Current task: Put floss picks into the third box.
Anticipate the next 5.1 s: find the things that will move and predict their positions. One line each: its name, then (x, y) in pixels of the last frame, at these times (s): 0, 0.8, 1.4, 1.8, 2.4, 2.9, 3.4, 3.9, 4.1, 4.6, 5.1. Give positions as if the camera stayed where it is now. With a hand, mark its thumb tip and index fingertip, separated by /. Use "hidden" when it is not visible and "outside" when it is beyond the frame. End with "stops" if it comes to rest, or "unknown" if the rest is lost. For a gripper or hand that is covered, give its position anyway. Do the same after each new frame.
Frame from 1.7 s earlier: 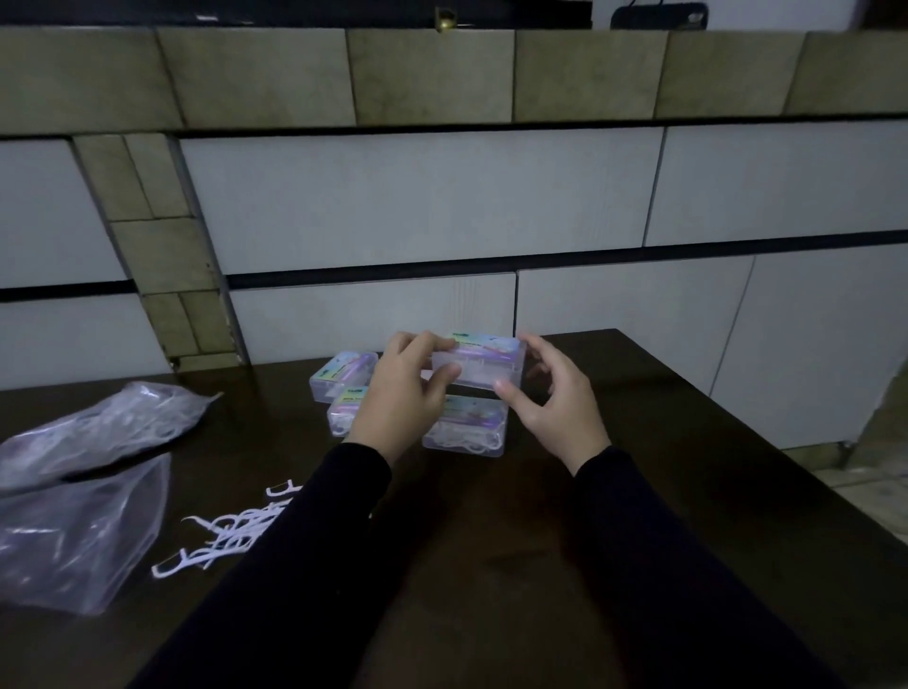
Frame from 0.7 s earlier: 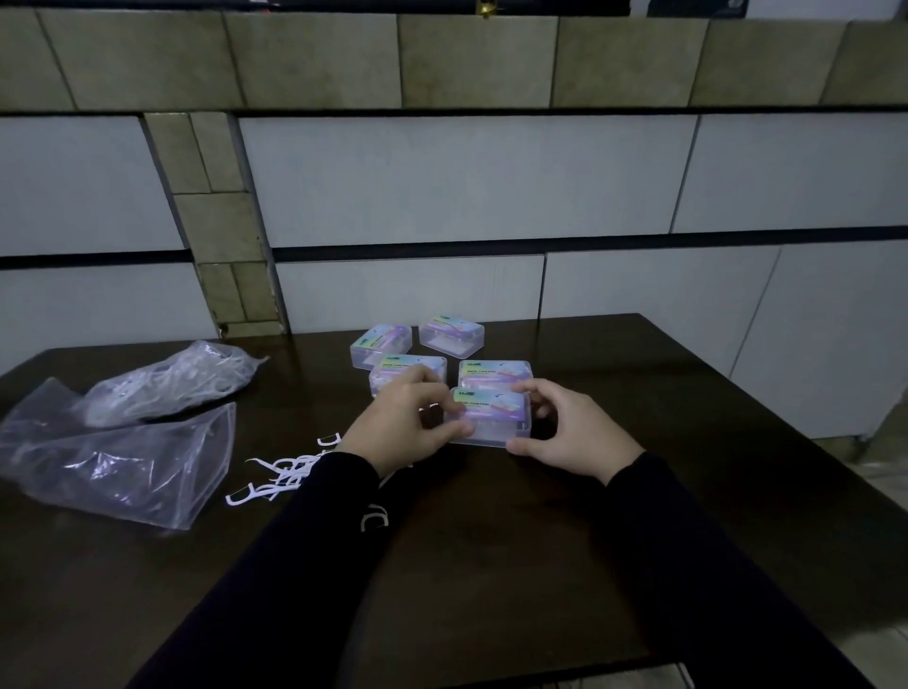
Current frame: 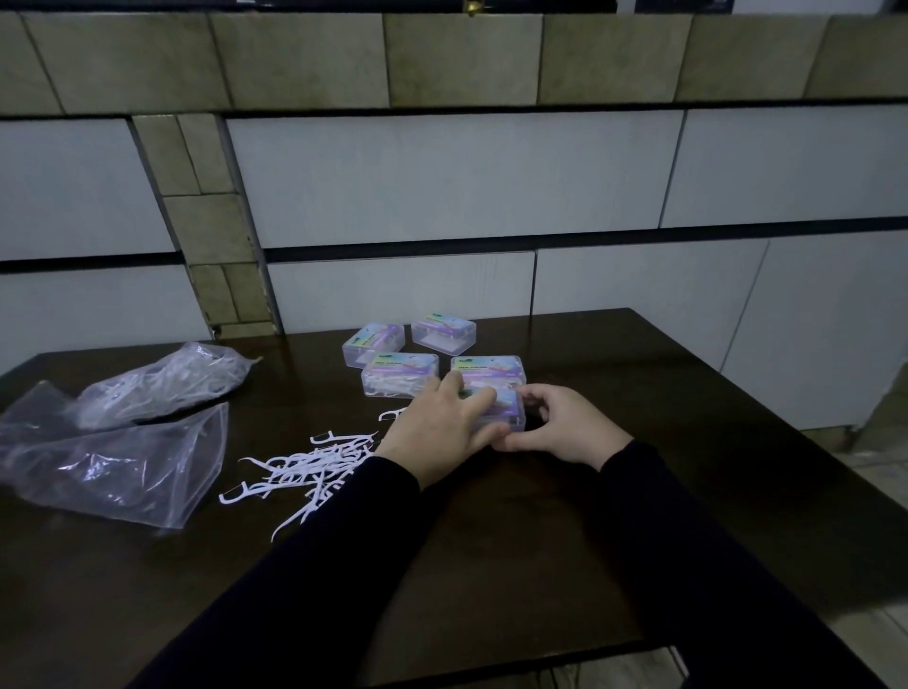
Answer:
bunch of white floss picks: (324, 463) (324, 463) (324, 463) (324, 463) (316, 465) (310, 467) (325, 464) (338, 457) (342, 456) (351, 451) (369, 433)
left hand: (504, 421)/(488, 398) (451, 371)/(454, 363) (463, 386)/(448, 352) (463, 389)/(458, 378) (405, 426)/(403, 417) (321, 501)/(316, 439) (305, 456)/(327, 437) (331, 449)/(332, 434) (334, 436)/(340, 422) (336, 434)/(327, 425) (345, 413)/(350, 407)
right hand: (493, 442)/(499, 392) (493, 443)/(511, 386) (492, 436)/(513, 384) (496, 434)/(548, 393) (401, 443)/(408, 426) (351, 438)/(379, 416) (352, 460)/(362, 418) (374, 445)/(375, 422) (376, 443)/(383, 428) (391, 435)/(391, 426) (398, 418)/(403, 414)

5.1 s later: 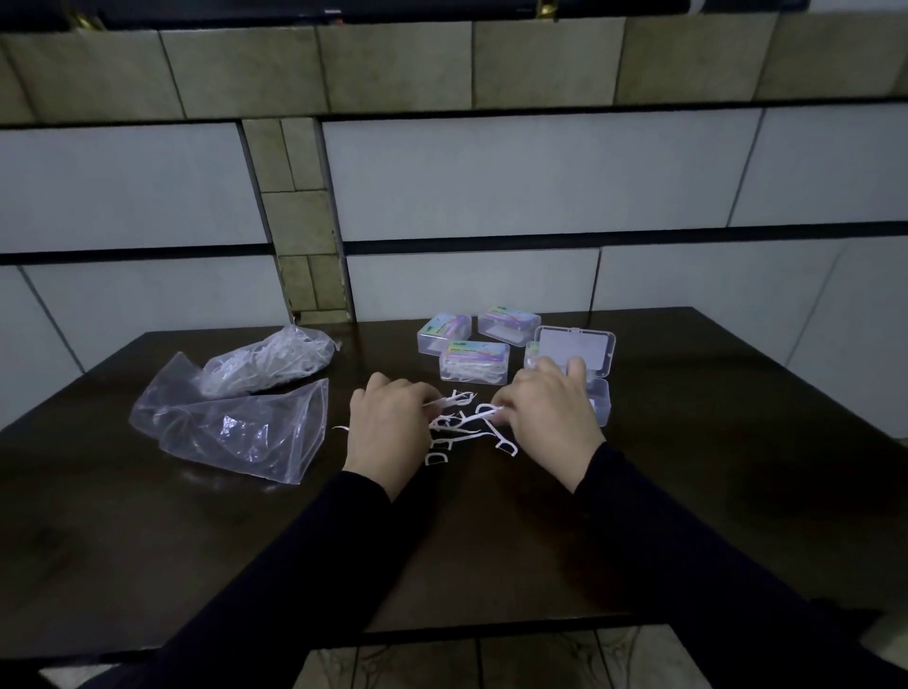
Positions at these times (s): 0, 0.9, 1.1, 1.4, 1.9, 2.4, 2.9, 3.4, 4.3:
clear plastic hinged box: (585, 381) (585, 381) (585, 381) (585, 381) (585, 381) (585, 381) (572, 389) (570, 390) (550, 392)
bunch of white floss picks: (467, 408) (553, 366) (554, 377) (560, 382) (554, 393) (563, 407) (569, 401) (573, 405) hidden
left hand: (439, 391)/(439, 386) (533, 344)/(538, 334) (538, 358)/(543, 353) (558, 369)/(566, 370) (557, 375)/(559, 372) (564, 376)/(562, 374) (552, 391)/(544, 389) (567, 381)/(564, 391) (442, 422)/(429, 400)
right hand: (487, 398)/(488, 395) (568, 369)/(567, 361) (562, 374)/(560, 365) (564, 375)/(560, 370) (559, 375)/(565, 376) (565, 376)/(566, 375) (566, 414)/(593, 373) (569, 414)/(585, 365) (465, 423)/(460, 396)

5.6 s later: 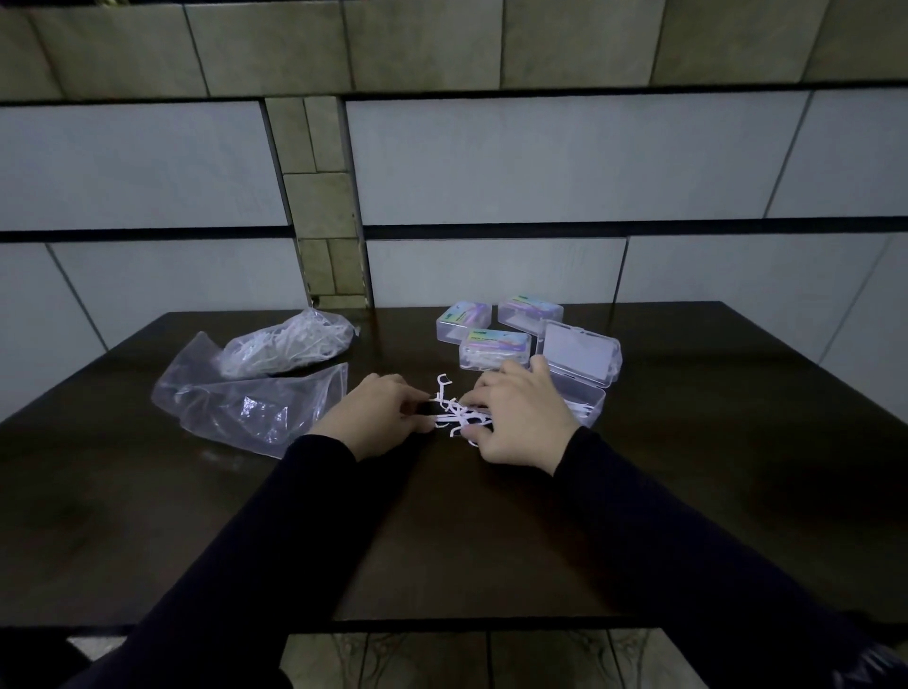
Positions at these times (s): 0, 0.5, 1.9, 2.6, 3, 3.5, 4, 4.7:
bunch of white floss picks: (457, 413) (459, 408) (557, 343) (572, 369) (567, 379) (563, 392) (554, 391) hidden
left hand: (433, 417)/(432, 390) (435, 410)/(438, 406) (530, 336)/(534, 341) (565, 384)/(563, 379) (548, 404)/(532, 370) (568, 418)/(537, 399) (573, 416)/(530, 379) (500, 408)/(500, 387)
right hand: (454, 425)/(456, 391) (477, 421)/(481, 402) (574, 338)/(566, 343) (574, 346)/(568, 344) (574, 350)/(566, 342) (556, 370)/(544, 360) (551, 382)/(545, 370) (495, 390)/(502, 382)

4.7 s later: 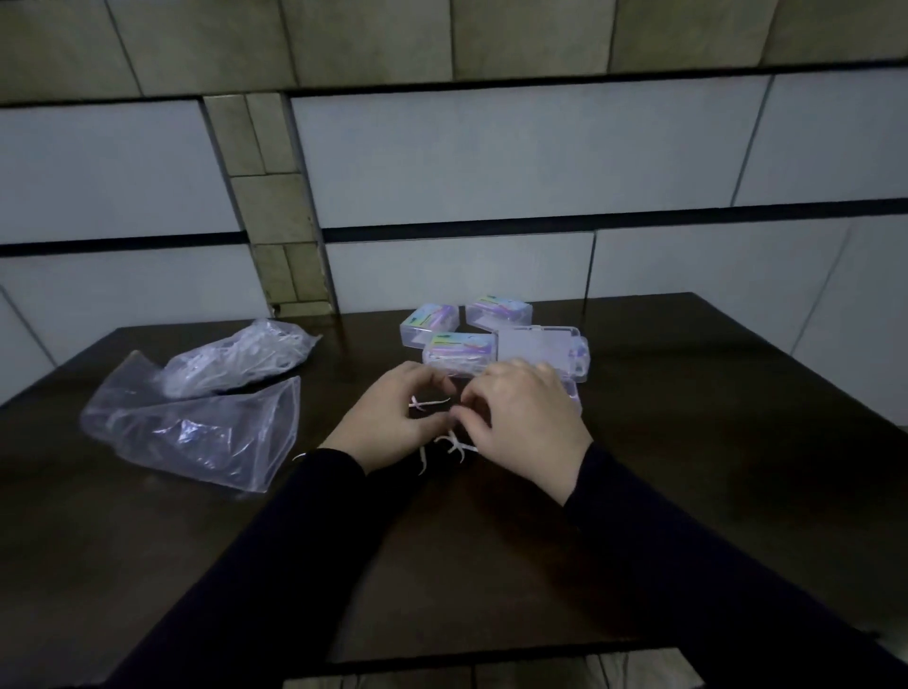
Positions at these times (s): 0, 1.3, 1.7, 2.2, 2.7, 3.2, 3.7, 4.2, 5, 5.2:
clear plastic hinged box: (542, 374) (542, 374) (542, 374) (542, 374) (542, 374) (542, 374) (542, 374) (539, 392) stops
bunch of white floss picks: (451, 443) (429, 427) (431, 433) (432, 433) (444, 413) (515, 379) (530, 370) (551, 398) (561, 389) (560, 390)
left hand: (456, 418)/(456, 396) (404, 417)/(438, 387) (415, 410)/(418, 401) (407, 419)/(401, 402) (418, 415)/(416, 395) (493, 338)/(497, 351) (520, 369)/(524, 371) (538, 385)/(531, 379) (556, 388)/(552, 382) (550, 385)/(546, 380)
right hand: (446, 401)/(456, 391) (450, 426)/(455, 412) (460, 429)/(461, 417) (458, 427)/(467, 413) (464, 402)/(461, 398) (534, 364)/(530, 368) (528, 377)/(528, 368) (560, 385)/(565, 367) (538, 409)/(569, 348) (537, 410)/(567, 347)

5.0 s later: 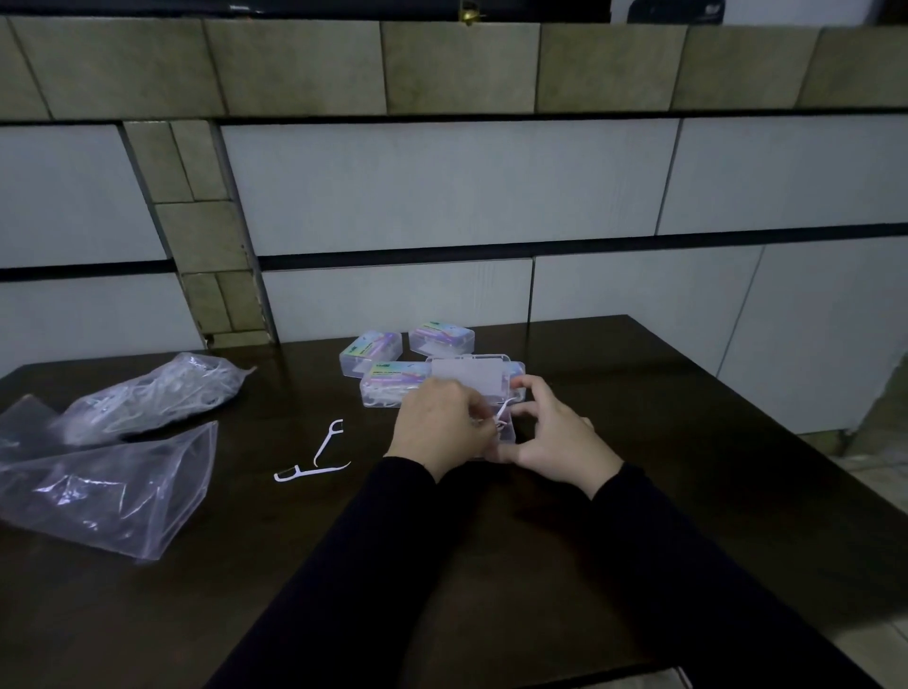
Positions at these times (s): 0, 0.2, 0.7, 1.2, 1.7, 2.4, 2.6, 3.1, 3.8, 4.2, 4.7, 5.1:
bunch of white floss picks: (501, 416) (500, 417) (493, 410) (492, 415) (475, 432) (475, 432) (475, 432) hidden hidden hidden hidden hidden
pair of white floss picks: (316, 456) (316, 456) (316, 456) (316, 456) (316, 456) (316, 456) (316, 456) (330, 450) (327, 457) (327, 451) (353, 420) (442, 405)
left hand: (496, 416)/(493, 409) (490, 413)/(488, 407) (495, 390)/(498, 392) (498, 399)/(503, 397) (465, 394)/(470, 392) (462, 408)/(461, 405) (439, 403)/(438, 406) (307, 440)/(321, 434) (304, 464)/(310, 465) (305, 454)/(313, 451) (329, 423)/(337, 421) (418, 404)/(420, 403)
right hand: (478, 437)/(509, 375) (477, 438)/(507, 374) (479, 438)/(508, 371) (480, 439)/(508, 368) (480, 440)/(509, 368) (482, 444)/(512, 370) (480, 458)/(509, 394) (369, 470)/(353, 443) (336, 430)/(332, 431) (346, 437)/(346, 430) (380, 413)/(372, 403) (463, 389)/(459, 386)

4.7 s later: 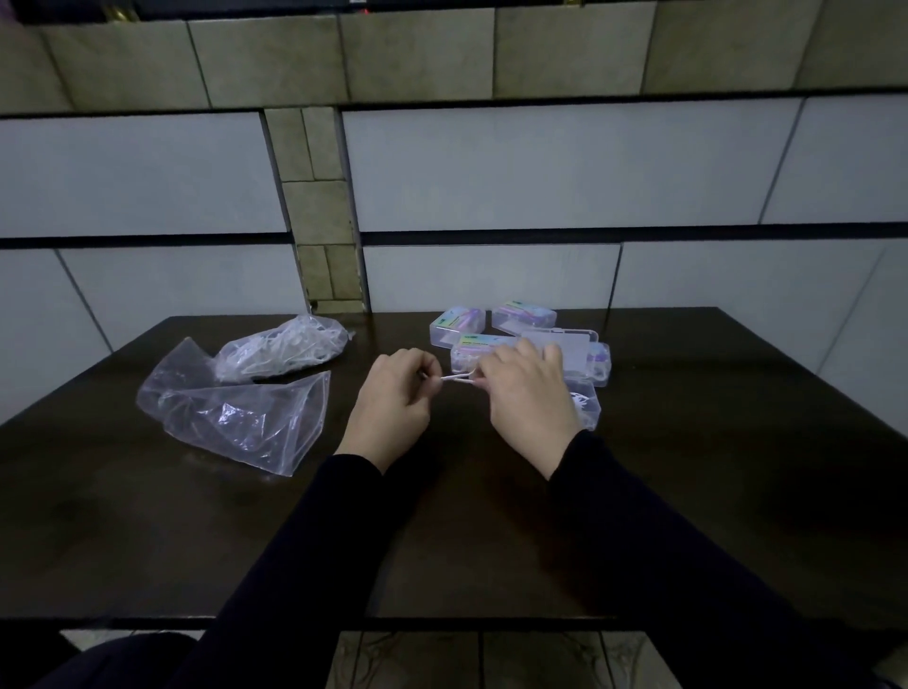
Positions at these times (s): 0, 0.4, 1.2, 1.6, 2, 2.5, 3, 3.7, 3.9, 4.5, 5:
pair of white floss picks: (455, 378) (536, 373) (558, 401) hidden hidden hidden hidden hidden hidden hidden hidden
plastic bag full of floss picks: (281, 348) (281, 348) (281, 348) (281, 348) (281, 348) (281, 348) (281, 348) (260, 347) (260, 350) (371, 340) (377, 351)
left hand: (434, 379)/(442, 377) (513, 370)/(514, 370) (542, 365)/(546, 366) (570, 390)/(569, 383) (575, 388)/(573, 384) (521, 367)/(523, 368) (372, 322)/(376, 320) (337, 323)/(344, 323) (348, 327)/(349, 327) (394, 304)/(389, 327) (391, 337)/(388, 360)
right hand: (479, 374)/(471, 365) (556, 360)/(551, 358) (571, 382)/(590, 374) (567, 409)/(588, 367) (569, 409)/(585, 367) (532, 412)/(544, 401) (391, 357)/(384, 357) (352, 333)/(343, 338) (355, 332)/(348, 336) (398, 320)/(388, 317) (401, 337)/(388, 351)

